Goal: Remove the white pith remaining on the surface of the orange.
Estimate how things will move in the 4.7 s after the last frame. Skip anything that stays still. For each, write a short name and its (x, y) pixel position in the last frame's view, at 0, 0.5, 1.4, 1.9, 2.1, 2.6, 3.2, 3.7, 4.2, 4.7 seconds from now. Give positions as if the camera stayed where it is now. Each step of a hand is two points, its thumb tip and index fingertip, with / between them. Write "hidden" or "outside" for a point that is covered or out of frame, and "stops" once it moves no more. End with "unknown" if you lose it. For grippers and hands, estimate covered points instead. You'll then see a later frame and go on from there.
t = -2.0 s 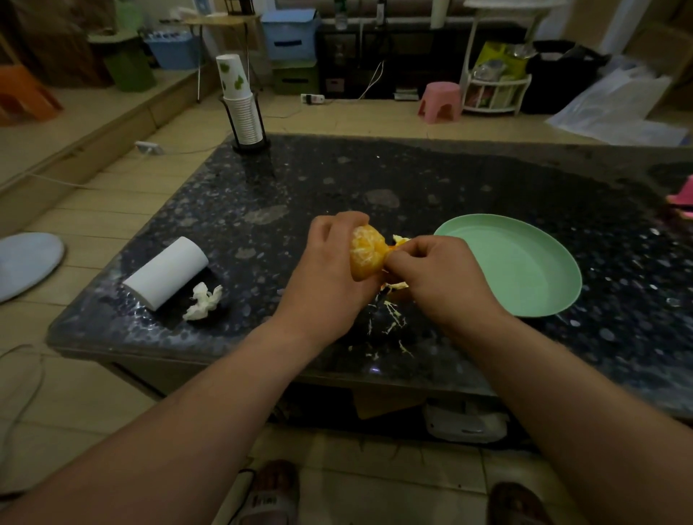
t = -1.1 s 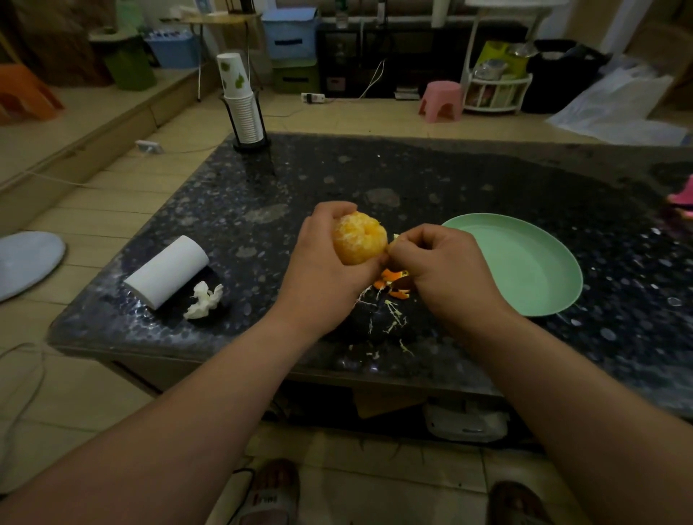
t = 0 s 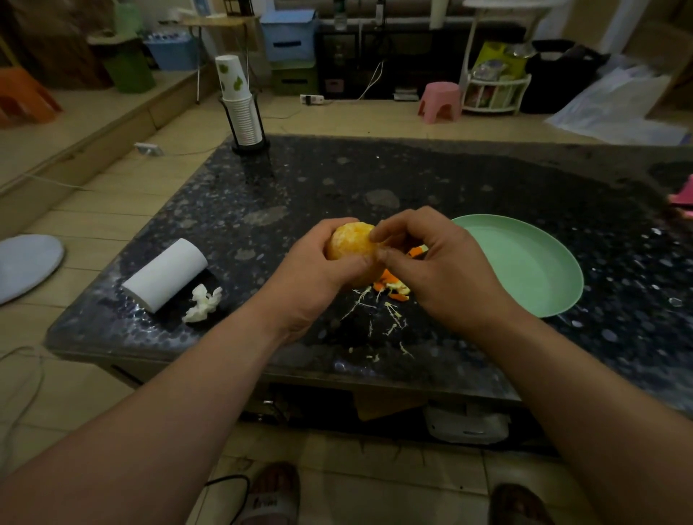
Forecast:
peeled orange: (355, 248) (355, 248) (357, 247) (339, 236) (334, 237) (328, 238) (339, 248) (349, 249) stops
left hand: (372, 263)/(364, 227) (371, 264)/(364, 229) (374, 270)/(361, 217) (357, 251)/(339, 210) (352, 252)/(336, 211) (347, 253)/(330, 212) (350, 258)/(342, 226) (367, 262)/(352, 222) (360, 259)/(350, 222) (365, 268)/(349, 211)
right hand: (381, 254)/(373, 238) (382, 254)/(375, 238) (385, 254)/(389, 246) (409, 241)/(394, 245) (394, 235)/(395, 261) (391, 275)/(388, 293) (371, 258)/(380, 248) (375, 254)/(377, 256) (378, 255)/(376, 246) (378, 245)/(378, 240)

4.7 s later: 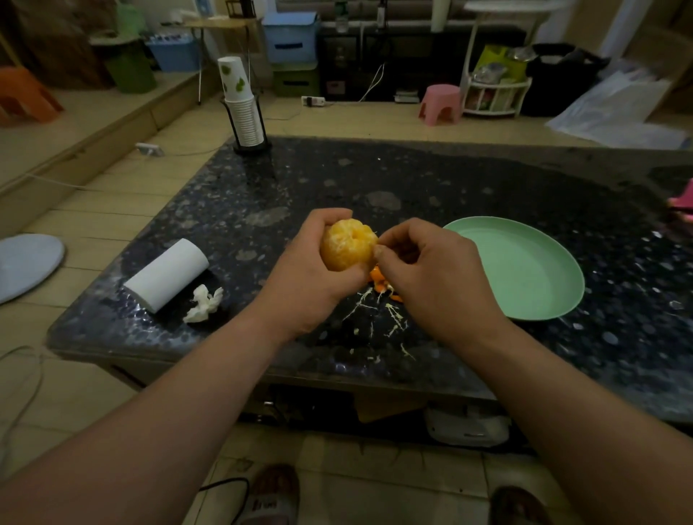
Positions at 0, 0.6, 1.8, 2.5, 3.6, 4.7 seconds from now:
left hand: (367, 270)/(351, 212) (371, 256)/(343, 214) (342, 230)/(368, 229) (343, 225)/(369, 223) (350, 231)/(347, 228) (335, 222)/(345, 227)
right hand: (380, 246)/(379, 241) (379, 250)/(376, 258) (371, 255)/(375, 237) (376, 247)/(378, 223) (380, 252)/(384, 254) (383, 260)/(385, 266)

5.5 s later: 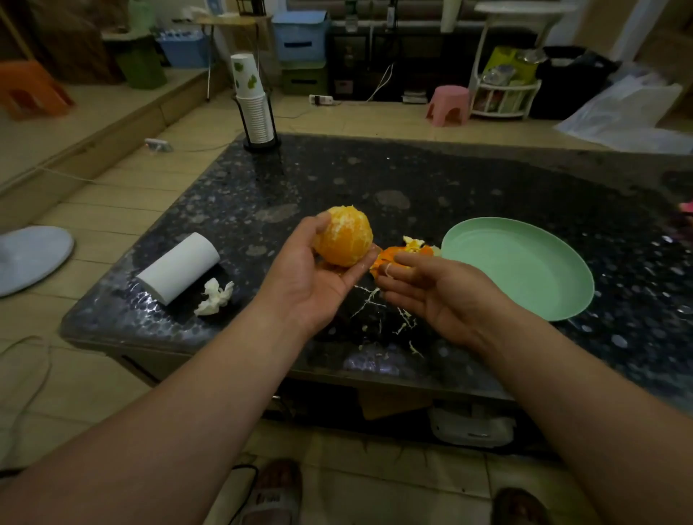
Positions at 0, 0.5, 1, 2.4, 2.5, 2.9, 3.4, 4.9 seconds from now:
peeled orange: (343, 236) (334, 230) (335, 232) (356, 239) (356, 238) (356, 235) (355, 232) (363, 240)
left hand: (334, 217)/(343, 227) (324, 212)/(331, 221) (325, 214)/(331, 221) (345, 219)/(373, 221) (344, 218)/(371, 223) (343, 217)/(369, 222) (357, 222)/(347, 212) (354, 224)/(351, 221)
right hand: (400, 269)/(389, 261) (385, 277)/(401, 274) (401, 258)/(391, 276) (377, 246)/(376, 236) (377, 244)/(376, 236) (379, 244)/(386, 228) (381, 245)/(390, 249) (386, 242)/(394, 244)

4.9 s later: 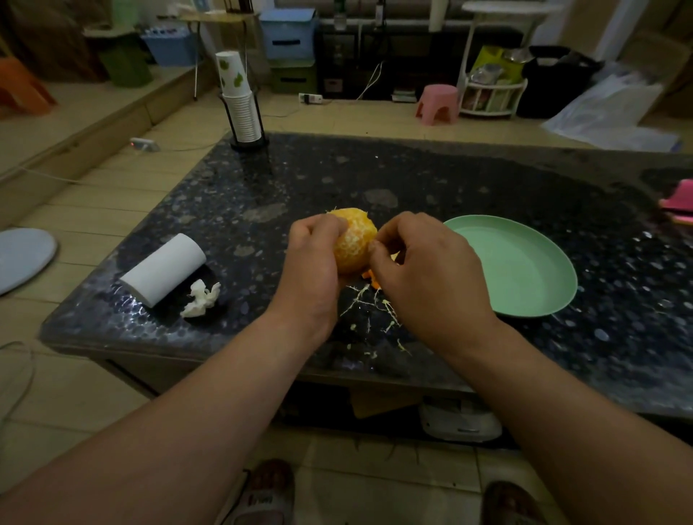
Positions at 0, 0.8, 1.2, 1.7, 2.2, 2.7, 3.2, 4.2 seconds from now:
left hand: (341, 224)/(338, 220) (329, 222)/(364, 233) (339, 222)/(364, 226) (344, 217)/(351, 224) (338, 221)/(357, 227) (355, 221)/(345, 219) (344, 219)/(350, 224) (322, 227)/(347, 230)
right hand: (372, 241)/(380, 243) (373, 247)/(376, 236) (369, 249)/(374, 238) (376, 248)/(378, 247) (372, 249)/(374, 241) (373, 255)/(381, 261) (391, 250)/(393, 254) (359, 248)/(361, 243)

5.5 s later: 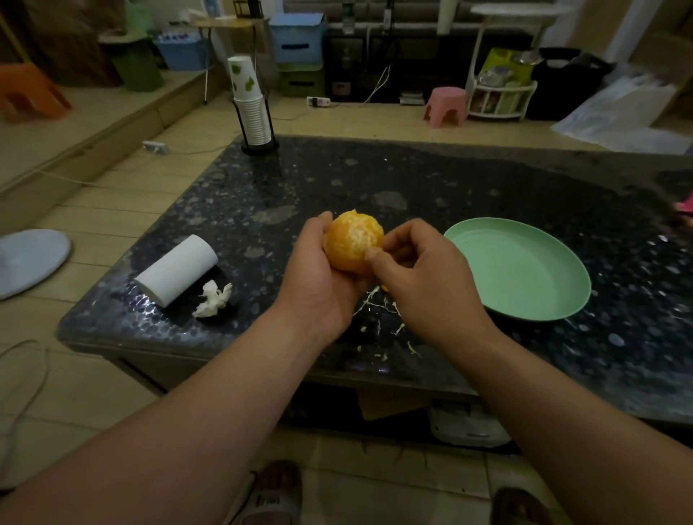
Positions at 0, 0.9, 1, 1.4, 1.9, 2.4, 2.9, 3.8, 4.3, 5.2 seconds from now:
left hand: (333, 220)/(369, 235) (351, 229)/(375, 234) (349, 230)/(374, 235) (350, 229)/(374, 235) (352, 224)/(357, 233) (355, 233)/(352, 233) (346, 229)/(359, 232) (363, 238)/(354, 214) (352, 228)/(351, 230) (354, 230)/(343, 218)
right hand: (370, 250)/(381, 250) (376, 252)/(375, 234) (375, 252)/(375, 236) (376, 255)/(380, 249) (382, 255)/(384, 242) (384, 255)/(393, 261) (384, 257)/(391, 264) (385, 248)/(385, 256) (380, 252)/(383, 252) (378, 250)/(379, 257)

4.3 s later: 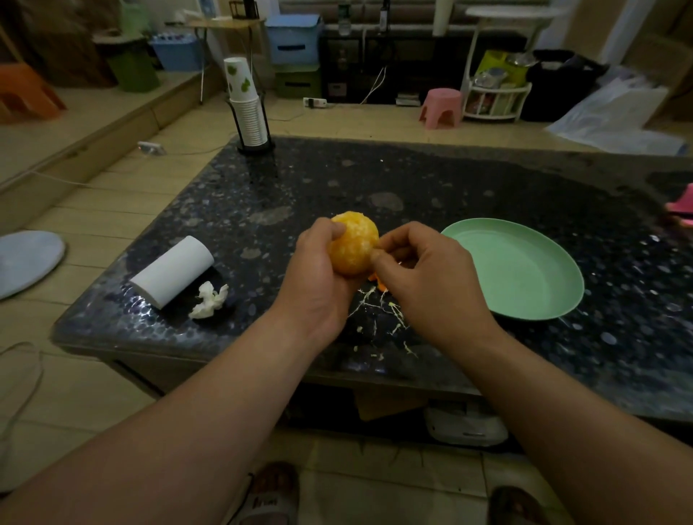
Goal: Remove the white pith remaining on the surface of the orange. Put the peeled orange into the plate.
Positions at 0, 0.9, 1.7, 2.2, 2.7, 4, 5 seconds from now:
peeled orange: (353, 242) (347, 238) (352, 241) (356, 248) (348, 245) (337, 251) (381, 257)
left hand: (347, 229)/(347, 231) (350, 231)/(339, 219) (344, 227)/(342, 229) (344, 233)/(352, 238) (340, 233)/(358, 238) (313, 229)/(341, 233) (351, 244)/(366, 240)
right hand: (376, 252)/(378, 252) (374, 251)/(374, 258) (372, 255)/(376, 251) (376, 257)/(383, 264) (366, 257)/(369, 249) (378, 293)/(377, 274) (358, 282)/(385, 223)

